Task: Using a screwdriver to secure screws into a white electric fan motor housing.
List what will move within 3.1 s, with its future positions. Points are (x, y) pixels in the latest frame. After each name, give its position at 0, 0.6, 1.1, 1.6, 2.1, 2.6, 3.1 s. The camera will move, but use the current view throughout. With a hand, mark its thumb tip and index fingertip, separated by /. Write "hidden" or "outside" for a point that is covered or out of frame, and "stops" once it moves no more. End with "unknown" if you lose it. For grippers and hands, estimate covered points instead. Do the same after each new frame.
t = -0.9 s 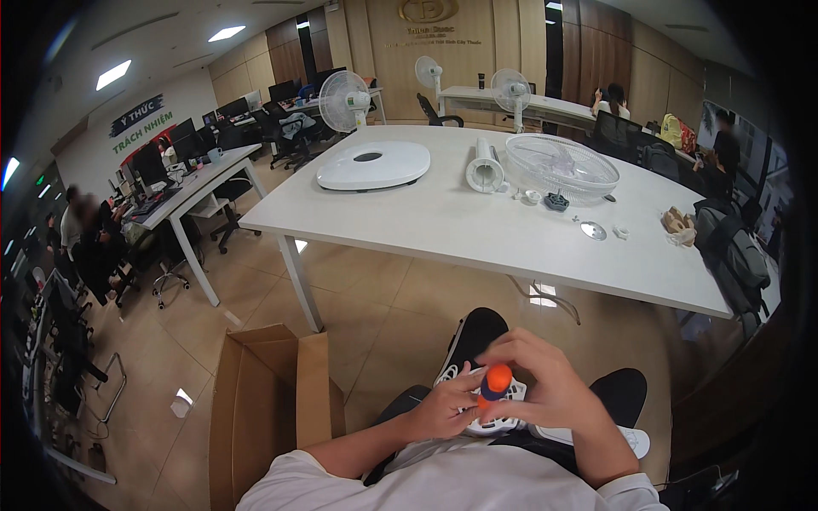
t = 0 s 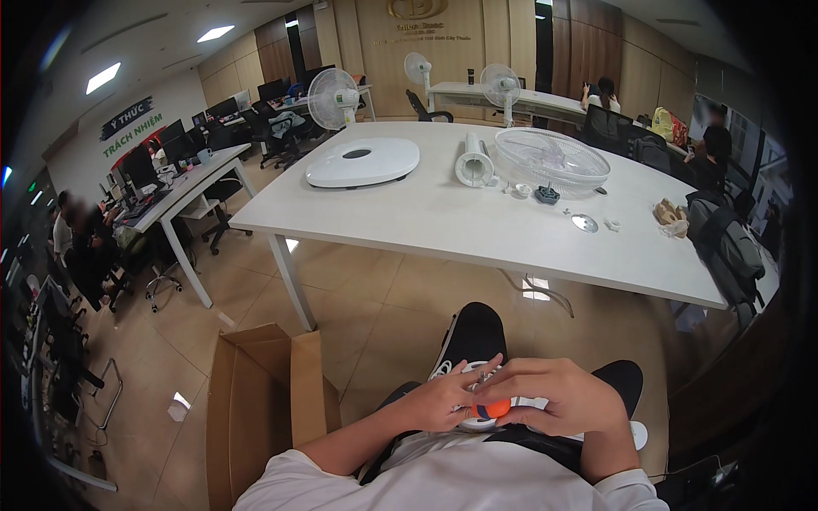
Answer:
orange and dark blue screwdriver: (492, 409) (500, 410) (488, 392) (477, 398) (481, 390) (476, 385) (475, 391)
left hand: (475, 408)/(501, 388) (482, 410)/(499, 396) (474, 409)/(485, 396) (469, 410)/(476, 394) (472, 403)/(480, 392) (475, 408)/(473, 405) (470, 405)/(470, 403)
right hand: (501, 427)/(483, 398) (495, 434)/(478, 405) (457, 409)/(474, 382) (477, 417)/(463, 393) (457, 418)/(454, 390) (470, 407)/(473, 373) (477, 418)/(455, 375)

